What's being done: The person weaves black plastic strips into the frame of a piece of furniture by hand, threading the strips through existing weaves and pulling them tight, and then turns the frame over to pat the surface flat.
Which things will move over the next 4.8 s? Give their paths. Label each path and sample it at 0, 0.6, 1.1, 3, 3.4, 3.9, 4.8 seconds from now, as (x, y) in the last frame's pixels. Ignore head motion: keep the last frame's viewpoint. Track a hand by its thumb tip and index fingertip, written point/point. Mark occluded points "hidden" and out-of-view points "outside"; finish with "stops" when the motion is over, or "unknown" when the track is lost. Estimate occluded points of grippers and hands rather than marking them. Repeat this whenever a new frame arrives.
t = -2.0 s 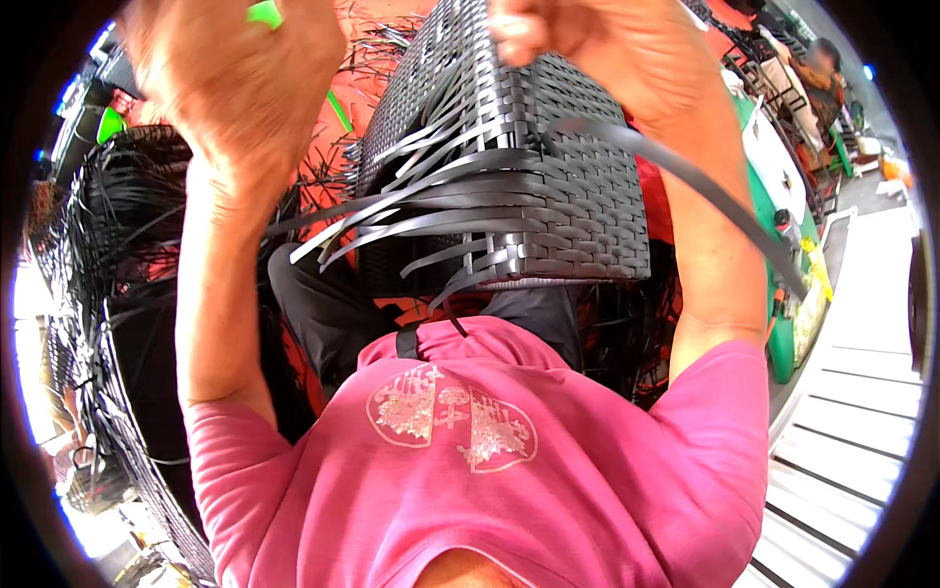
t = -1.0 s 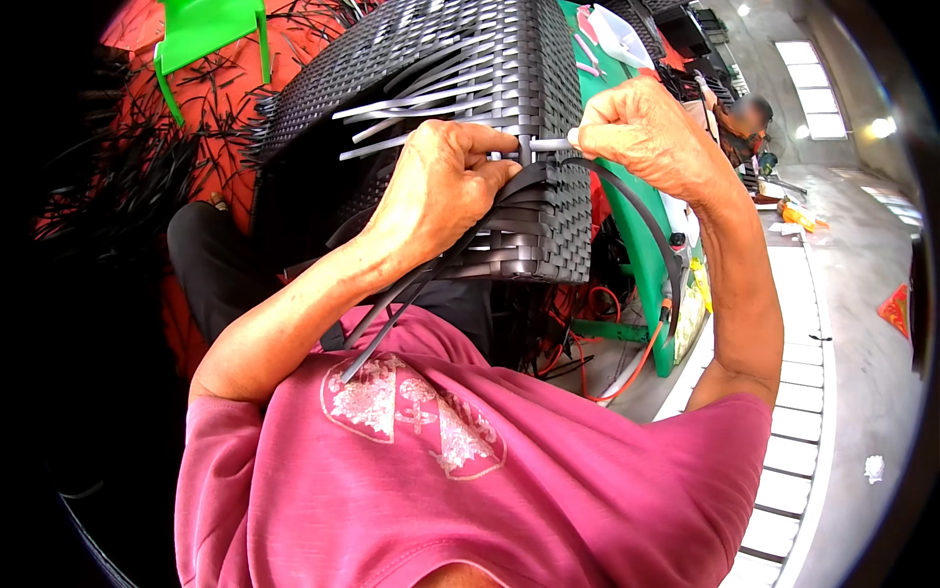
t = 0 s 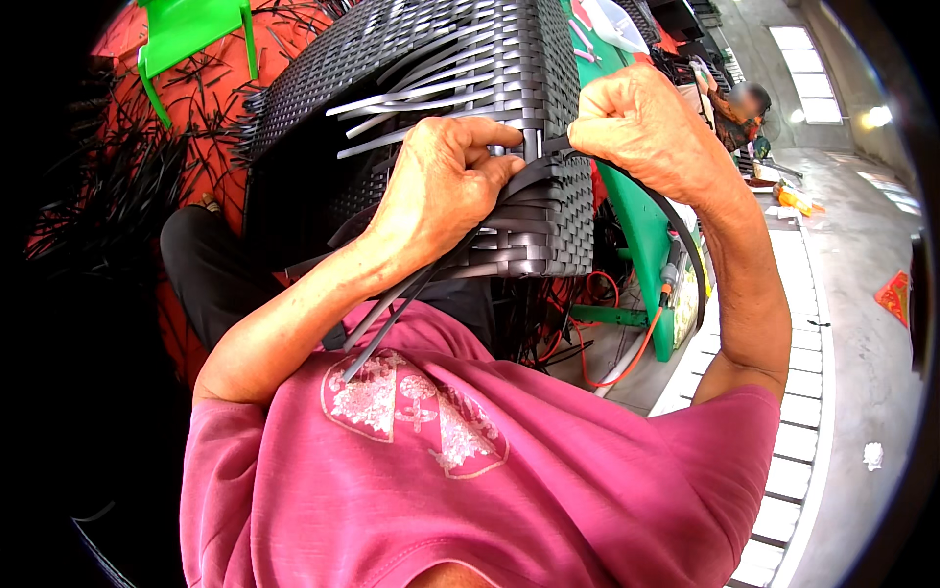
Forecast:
black woven furniture frame: (448, 125) (446, 123) (445, 110) (450, 162) (428, 140) (416, 121) (415, 85)
black plastic weaving strip: (557, 144) (550, 147) (548, 146) (558, 136) (474, 98) (509, 136) (321, 126)
black plastic weaving strip: (676, 220) (676, 220) (676, 220) (676, 220) (676, 220) (676, 220) (628, 229)
left hand: (512, 163)/(510, 144) (511, 165)/(510, 146) (520, 155)/(523, 138) (519, 133)/(515, 139) (444, 82)/(444, 84) (493, 166)/(449, 173) (231, 109)/(231, 120)
right hand: (579, 131)/(628, 139) (575, 131)/(627, 130) (569, 138)/(614, 137) (560, 104)/(559, 94) (501, 117)/(498, 121) (547, 135)/(550, 132) (495, 184)/(494, 184)

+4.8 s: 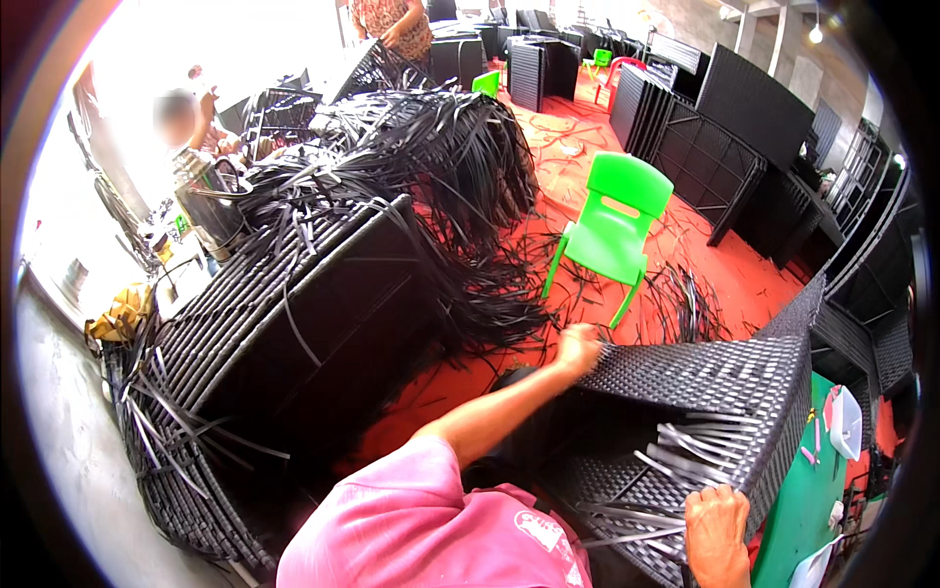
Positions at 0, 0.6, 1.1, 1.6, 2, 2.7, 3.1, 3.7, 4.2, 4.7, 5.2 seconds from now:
black woven furniture frame: (705, 434) (705, 461) (718, 481) (735, 498) (722, 497) (715, 486) (719, 481) (710, 480) (706, 483) (689, 481) (689, 481)
black plastic weaving strip: (733, 569) (726, 571) (719, 572) (805, 511) (801, 527) (755, 519) (750, 522) (740, 525) (741, 523) (737, 508) (746, 476)
left hand: (609, 350)/(604, 357) (674, 440)/(682, 430) (704, 469)/(707, 470) (722, 505)/(728, 511) (726, 499)/(730, 492) (710, 518)/(710, 499) (721, 512)/(721, 502) (703, 530)/(715, 524) (701, 533)/(718, 526) (722, 485)/(716, 482) (752, 439)/(753, 433)
right hand: (695, 513)/(695, 512) (748, 498)/(745, 496) (738, 515)/(738, 505) (793, 508)/(777, 501) (800, 512)/(796, 501) (759, 539)/(759, 539) (743, 548)/(757, 534) (737, 532)/(734, 533) (738, 525)/(732, 524) (727, 509)/(735, 513) (730, 483)/(723, 485)

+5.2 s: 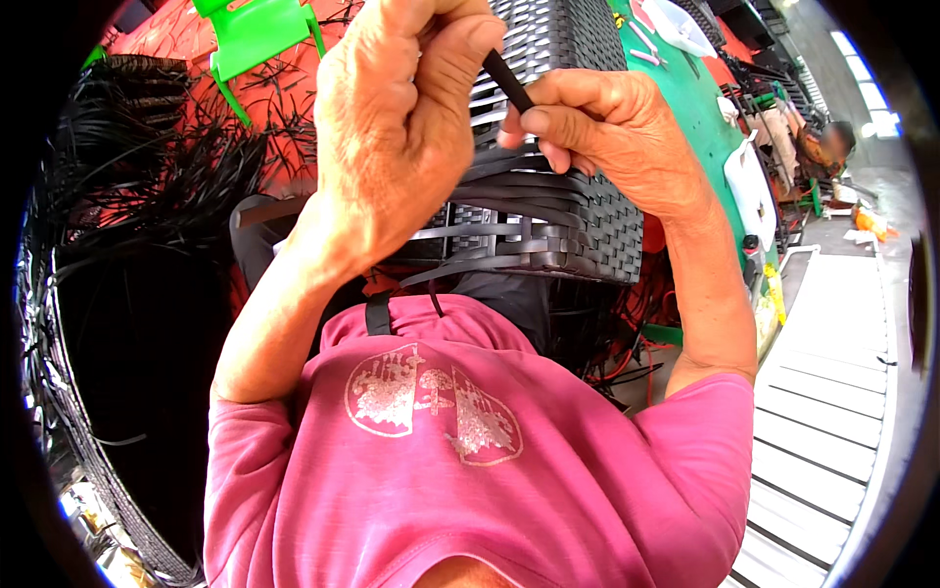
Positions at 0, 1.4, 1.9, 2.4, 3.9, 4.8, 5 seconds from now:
black woven furniture frame: (499, 154) (486, 134) (521, 127) (557, 132) (477, 133) (470, 119) (468, 107)
black plastic weaving strip: (508, 84) (462, 146) hidden hidden hidden hidden hidden
black plastic weaving strip: hidden hidden (583, 83) (649, 161) (589, 156) (568, 164) (588, 159)
left hand: (482, 26)/(484, 21) (379, 143)/(384, 144) (316, 71)/(335, 63) (539, 172)/(526, 155) (552, 190)/(551, 162) (550, 174)/(547, 168) (529, 163)/(529, 156)
right hand: (524, 116)/(519, 126) (588, 149)/(574, 136) (583, 146)/(593, 129) (716, 93)/(677, 84) (612, 145)/(660, 162) (578, 165)/(617, 178) (586, 131)/(595, 103)

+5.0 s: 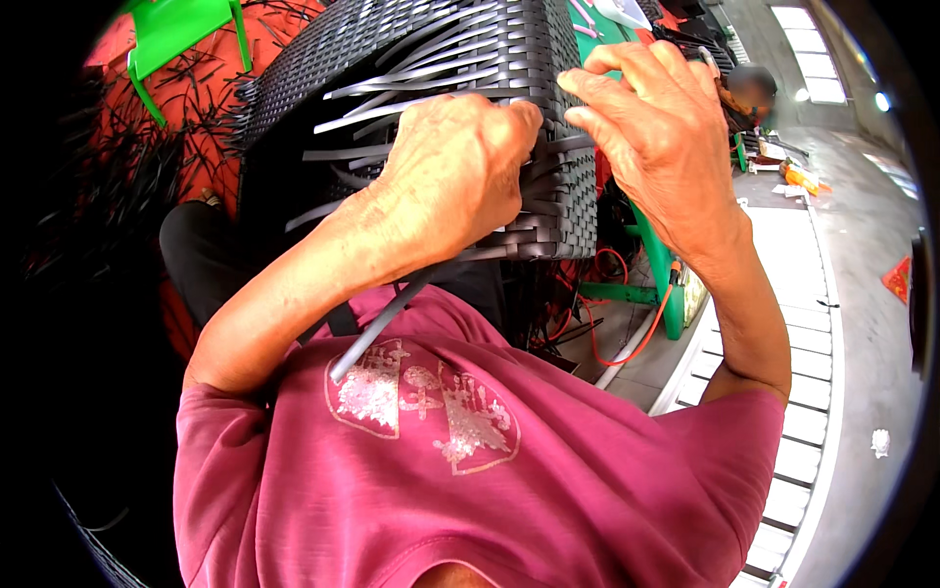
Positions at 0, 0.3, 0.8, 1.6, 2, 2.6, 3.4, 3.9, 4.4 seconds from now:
black woven furniture frame: (441, 88) (465, 131) (431, 108) (427, 52) (438, 57) (455, 69) (434, 114) stops
black plastic weaving strip: (566, 144) (498, 112) (510, 131) (488, 143) (475, 136) (456, 138) (506, 152) (509, 156) (349, 155)
left hand: (503, 147)/(503, 140) (466, 81)/(465, 84) (490, 164)/(450, 174) (475, 153)/(459, 144) (464, 147)/(464, 147) (463, 157)/(462, 159) (457, 171)/(460, 153) (458, 174)/(466, 162) (209, 144)/(206, 144)
right hand: (573, 119)/(586, 93) (525, 128)/(514, 114) (549, 134)/(557, 128) (505, 148)/(494, 146) (495, 132)/(484, 135) (466, 143)/(478, 135) (480, 257)/(472, 224) (488, 261)/(488, 243) (485, 268)/(489, 240)

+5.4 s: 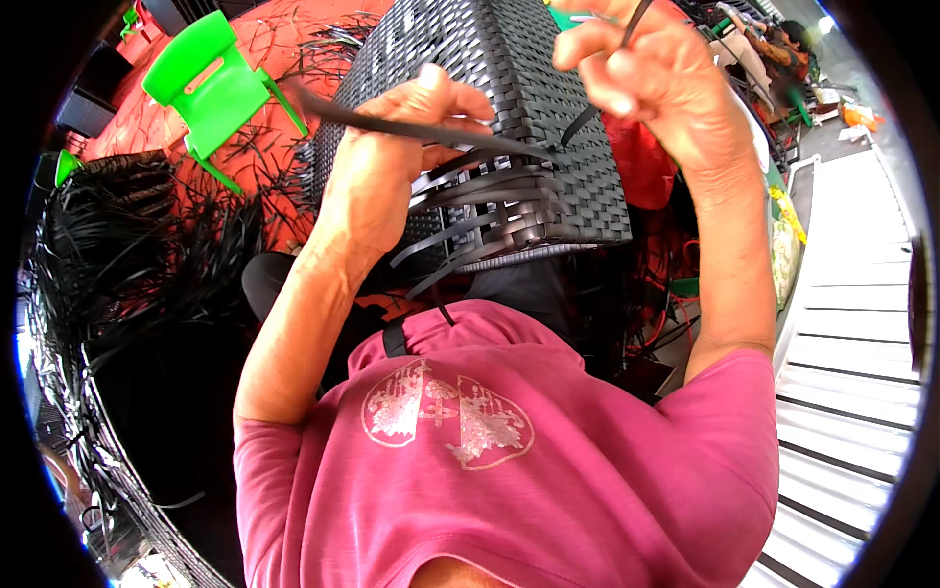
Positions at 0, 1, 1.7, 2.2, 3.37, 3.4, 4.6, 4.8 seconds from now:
black woven furniture frame: (492, 125) (514, 124) (515, 124) (506, 123) (431, 143) (429, 143) (489, 126) (485, 130)
black plastic weaving strip: (632, 29) (563, 130) (557, 151) (512, 145) (491, 166) (488, 167) hidden hidden
black plastic weaving strip: hidden hidden hidden hidden hidden hidden (572, 106) (555, 144)
left hand: (422, 69)/(481, 109) (521, 188)/(511, 167) (524, 191)/(526, 166) (489, 141)/(487, 151) (485, 175)/(498, 179) (476, 176)/(488, 181) (491, 160)/(485, 163) (509, 173)/(506, 181)
right hand: (628, 36)/(567, 22) (596, 133)/(578, 138) (591, 150)/(574, 153) (539, 142)/(546, 141) (505, 153)/(508, 137) (500, 145)/(500, 127) (608, 120)/(603, 122) (588, 140)/(596, 147)

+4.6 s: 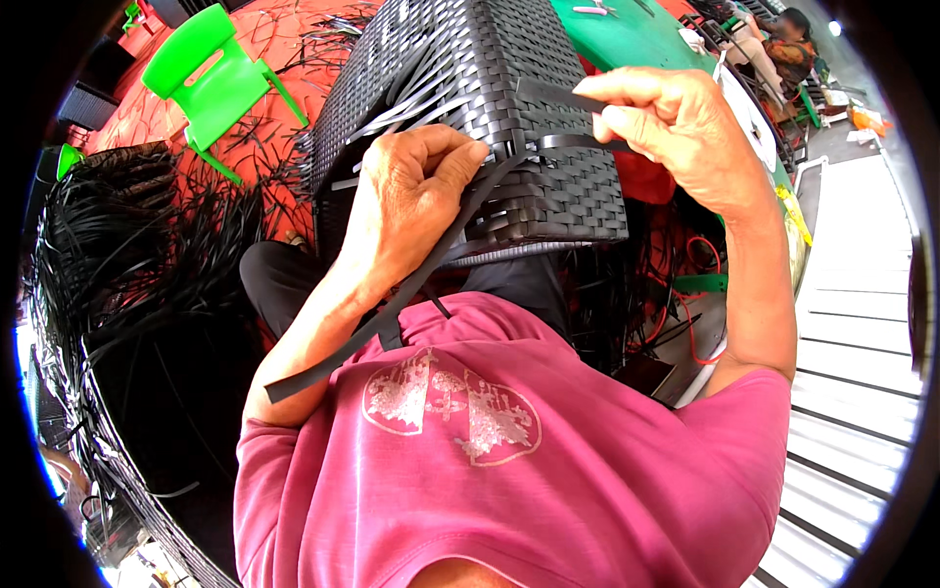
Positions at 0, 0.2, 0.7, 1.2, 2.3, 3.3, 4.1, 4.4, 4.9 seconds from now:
black woven furniture frame: (477, 118) (473, 123) (458, 133) (443, 126) (412, 146) (412, 147) (419, 150) (416, 142) (386, 159)
black plastic weaving strip: (561, 97) (543, 136) (533, 150) (512, 156) (459, 172) (474, 184) (483, 187) (472, 189) (458, 189)
left hand: (477, 153)/(472, 156) (496, 167)/(494, 175) (495, 168)/(501, 163) (487, 161)/(489, 155) (476, 198)/(456, 201) (472, 197)/(464, 188) (484, 195)/(480, 182) (478, 200)/(470, 195) (413, 207)/(404, 220)
right hand: (598, 111)/(595, 113) (577, 132)/(587, 139) (556, 139)/(601, 122) (530, 150)/(562, 143) (488, 155)/(499, 149) (499, 168)/(494, 168) (485, 181)/(481, 177) (491, 184)/(481, 178) (500, 204)/(476, 187)

